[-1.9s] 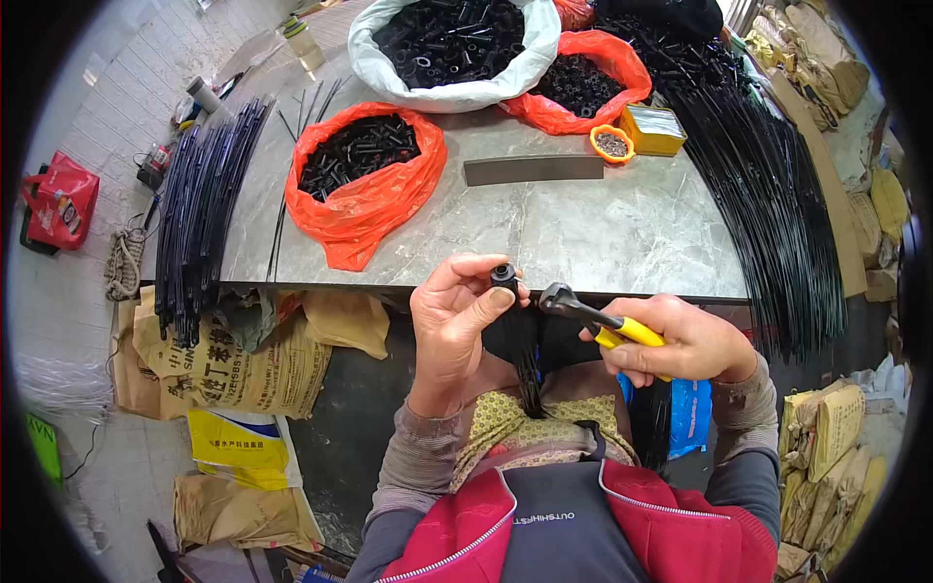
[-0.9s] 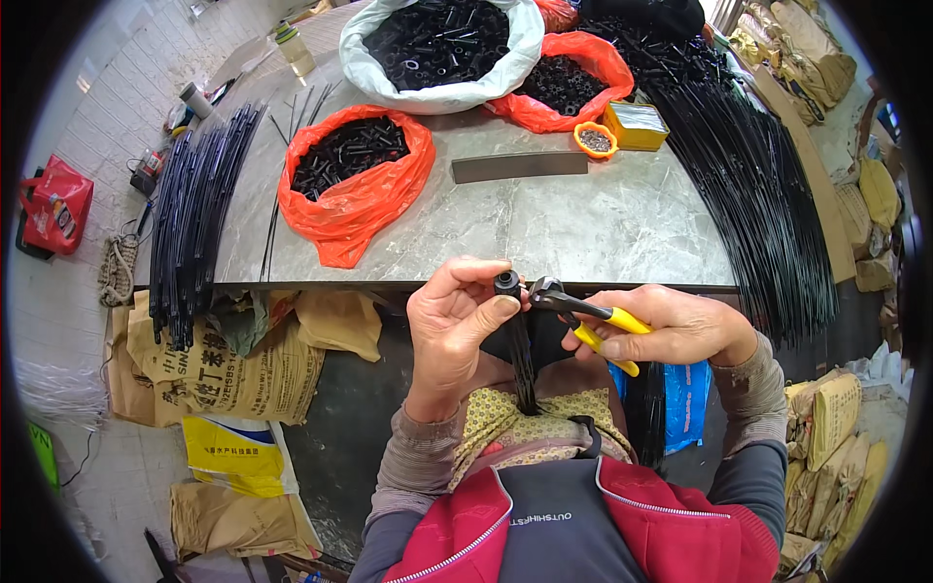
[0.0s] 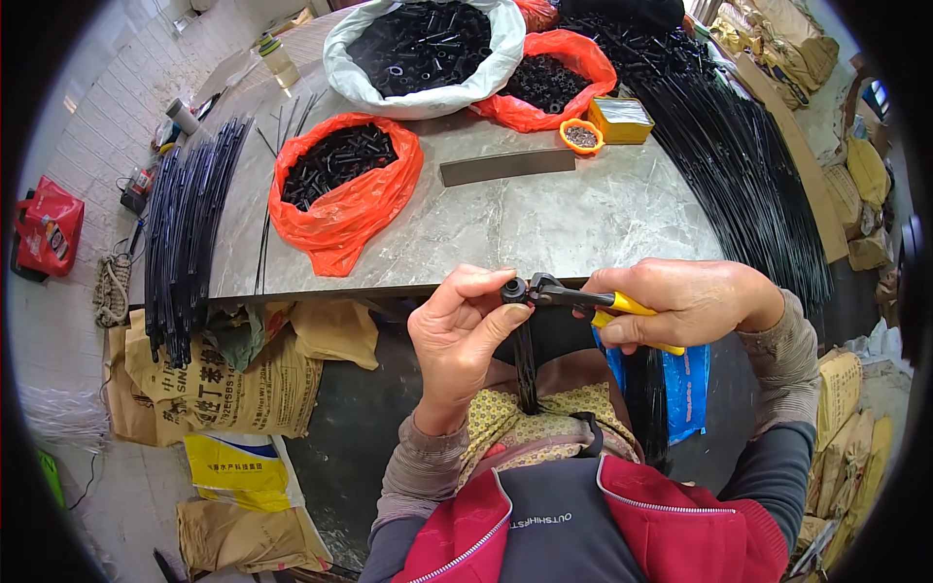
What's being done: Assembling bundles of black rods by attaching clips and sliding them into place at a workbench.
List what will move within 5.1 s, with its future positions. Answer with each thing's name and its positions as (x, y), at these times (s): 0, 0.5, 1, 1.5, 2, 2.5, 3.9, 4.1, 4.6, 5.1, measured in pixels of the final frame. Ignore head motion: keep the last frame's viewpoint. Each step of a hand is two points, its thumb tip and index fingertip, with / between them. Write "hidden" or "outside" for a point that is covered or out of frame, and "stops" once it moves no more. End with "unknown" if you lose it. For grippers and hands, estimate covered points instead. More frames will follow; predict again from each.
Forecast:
yellow-handled pliers: (598, 305) (580, 293) (588, 303) (589, 307) (596, 305) (591, 302) (599, 293) (601, 298) (584, 301) (574, 298)
left hand: (522, 309)/(505, 275) (508, 303)/(489, 269) (503, 309)/(482, 272) (510, 312)/(490, 272) (517, 314)/(498, 280) (515, 310)/(497, 274) (509, 300)/(492, 268) (512, 308)/(494, 273) (515, 312)/(501, 277) (485, 306)/(469, 272)
right hand: (604, 339)/(599, 324) (590, 326)/(587, 310) (594, 341)/(574, 313) (599, 345)/(571, 318) (601, 338)/(578, 318) (597, 339)/(574, 306) (600, 316)/(576, 292) (605, 326)/(588, 303) (598, 325)/(587, 305) (565, 324)/(552, 306)

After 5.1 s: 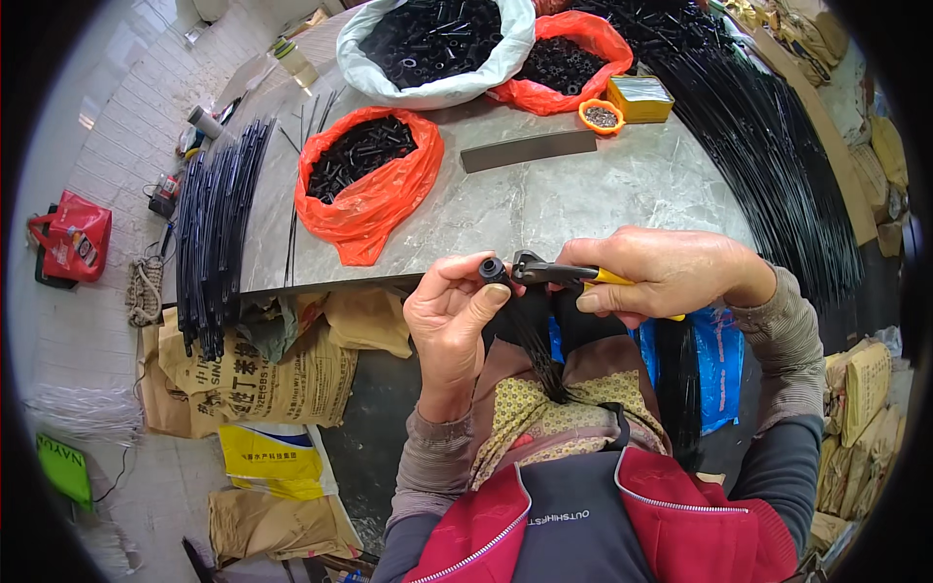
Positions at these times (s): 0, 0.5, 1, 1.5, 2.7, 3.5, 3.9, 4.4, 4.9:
yellow-handled pliers: (583, 277) (589, 283) (591, 234) (667, 122) (678, 141) stops
black umbrella rib frame with hub: (531, 332) (539, 335) (535, 312) (523, 317) (553, 347) (625, 299) (785, 268) (716, 292) (703, 302)
left hand: (505, 290)/(488, 256) (512, 296)/(493, 261) (509, 280)/(487, 236) (566, 372)/(563, 361) (521, 360)/(517, 315) (594, 346)/(590, 275) (630, 416)/(644, 410) (656, 314)/(660, 279) (640, 307)/(645, 304)
right hand: (585, 307)/(573, 289) (590, 309)/(581, 294) (569, 247)/(566, 251) (656, 131)/(678, 116) (659, 330)/(647, 322) (750, 229)/(735, 235) unknown

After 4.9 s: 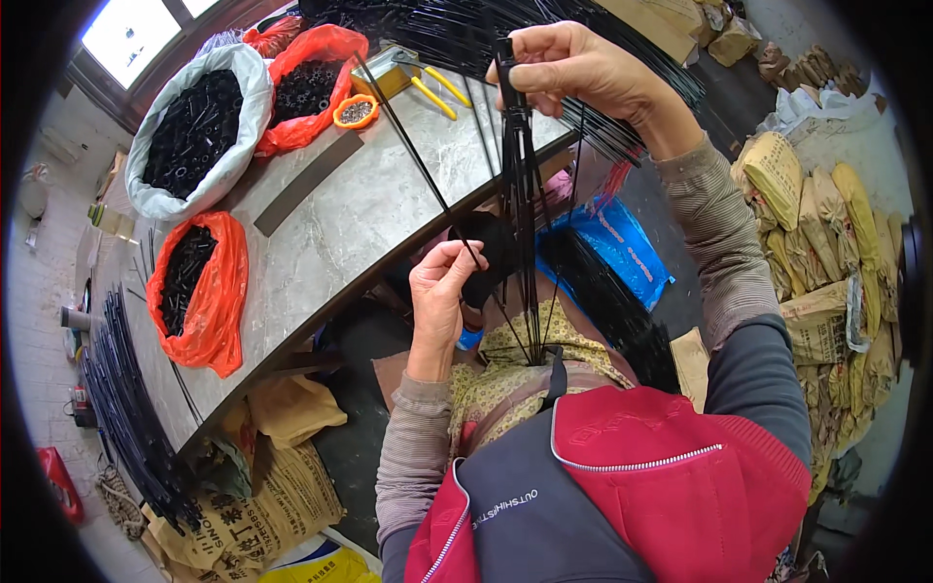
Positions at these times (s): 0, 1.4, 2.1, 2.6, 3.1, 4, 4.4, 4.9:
black umbrella rib frame with hub: (520, 207) (542, 237) (579, 215) (623, 260) (620, 290) (572, 312) hidden hidden
left hand: (471, 251)/(477, 246) (458, 244)/(460, 231) (516, 238)/(546, 224) (591, 284)/(581, 275) (520, 248)/(514, 229) (498, 299)/(491, 285) (493, 301)/(487, 286) (466, 323)/(459, 310)
right hand: (509, 81)/(497, 83) (554, 106)/(538, 102) (605, 83)/(600, 78) (621, 232)/(625, 177) (622, 286)/(634, 302) (558, 311)/(561, 306) (529, 131)/(533, 119) (500, 95)/(509, 83)

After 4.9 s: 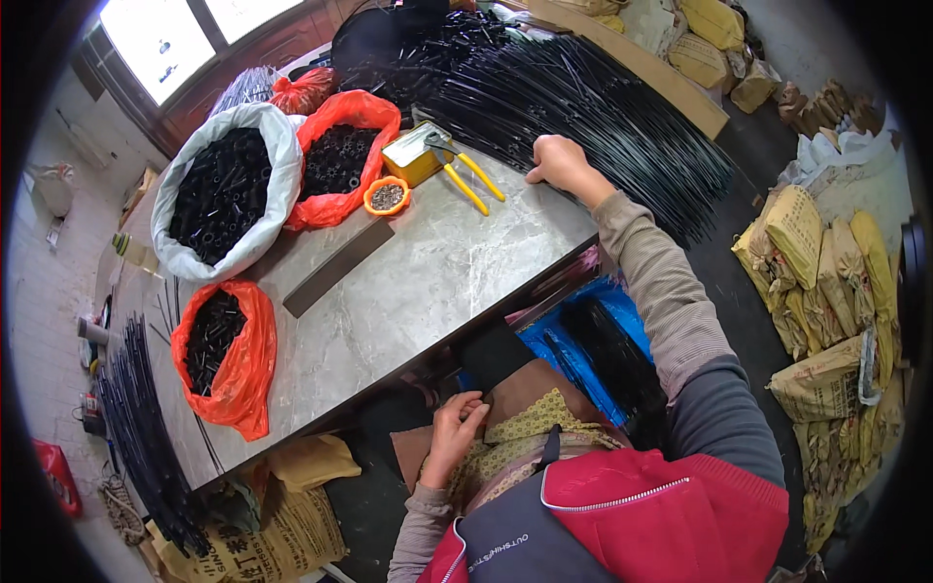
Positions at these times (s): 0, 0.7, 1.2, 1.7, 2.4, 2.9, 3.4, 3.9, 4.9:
bundle of black umbrella ribs: (561, 157) (540, 148) (547, 100) (523, 65) (369, 160) (307, 242) (302, 295) (289, 295) (371, 331)
left hand: (486, 408)/(480, 395) (475, 417)/(471, 406) (518, 392)/(515, 376) (534, 328)/(534, 310) (414, 365)/(414, 350) (391, 374)/(370, 357) (350, 406)/(369, 385) (341, 394)/(355, 367) (416, 390)/(422, 382)
right hand: (532, 177)/(542, 164) (524, 153)/(535, 148) (505, 92)/(527, 101) outside/(472, 13) (356, 115)/(355, 141) (312, 271)/(313, 282) (290, 315)/(266, 284) (290, 336)/(258, 310) (346, 276)/(306, 331)

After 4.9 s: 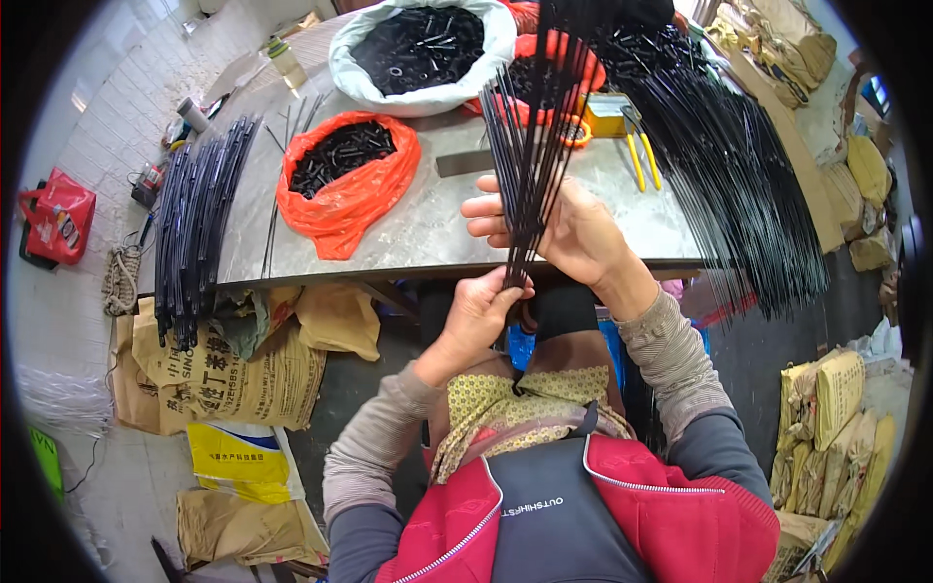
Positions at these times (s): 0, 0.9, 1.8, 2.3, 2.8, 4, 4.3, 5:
bundle of black umbrella ribs: (526, 211) (519, 233) (513, 247) (514, 222) (511, 210) (505, 211) (507, 210) (501, 215)
left hand: (520, 289)/(529, 285) (514, 310)/(521, 307) (505, 304)/(505, 297) (517, 210)/(521, 184) (524, 180)/(532, 162) (512, 177)/(520, 166) (510, 190)/(518, 177) (516, 208)/(525, 192)
right hand: (551, 150)/(478, 176) (552, 222)/(536, 197) (497, 276)/(496, 265) (495, 276)/(496, 264) (492, 274)/(495, 264) (494, 262)/(505, 249) (518, 224)/(515, 219) (481, 206)/(480, 191)

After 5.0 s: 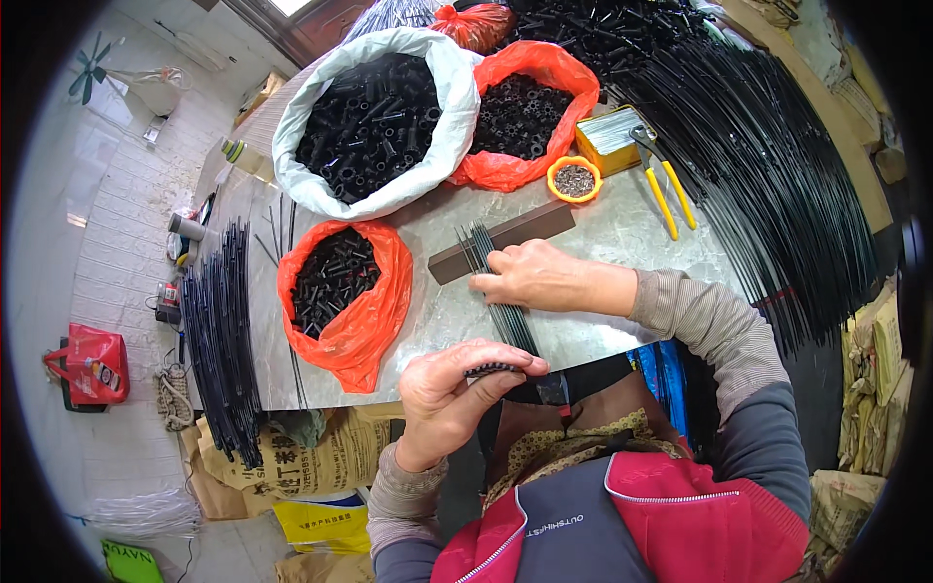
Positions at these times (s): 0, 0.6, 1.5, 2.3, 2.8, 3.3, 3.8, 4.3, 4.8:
bundle of black umbrella ribs: (513, 338) (507, 334) (514, 337) (525, 350) (519, 341) (519, 338) (508, 332) (502, 348) (501, 355)
thin metal wire: hidden hidden hidden hidden hidden hidden (599, 108) (572, 305) (560, 325)
left hand: (519, 377)/(526, 359) (521, 369)/(530, 353) (526, 383)/(538, 370) (529, 385)/(537, 370) (522, 376)/(531, 358) (520, 369)/(528, 343) (511, 357)/(520, 326) (515, 346)/(520, 316) (514, 349)/(519, 318)
right hand: (494, 301)/(489, 283) (513, 236)/(507, 221) (489, 296)/(496, 280) (530, 228)/(540, 220) (617, 129)/(616, 128) (616, 128)/(616, 125) (607, 108)/(610, 102) (585, 301)/(586, 300) (577, 330)/(574, 329)

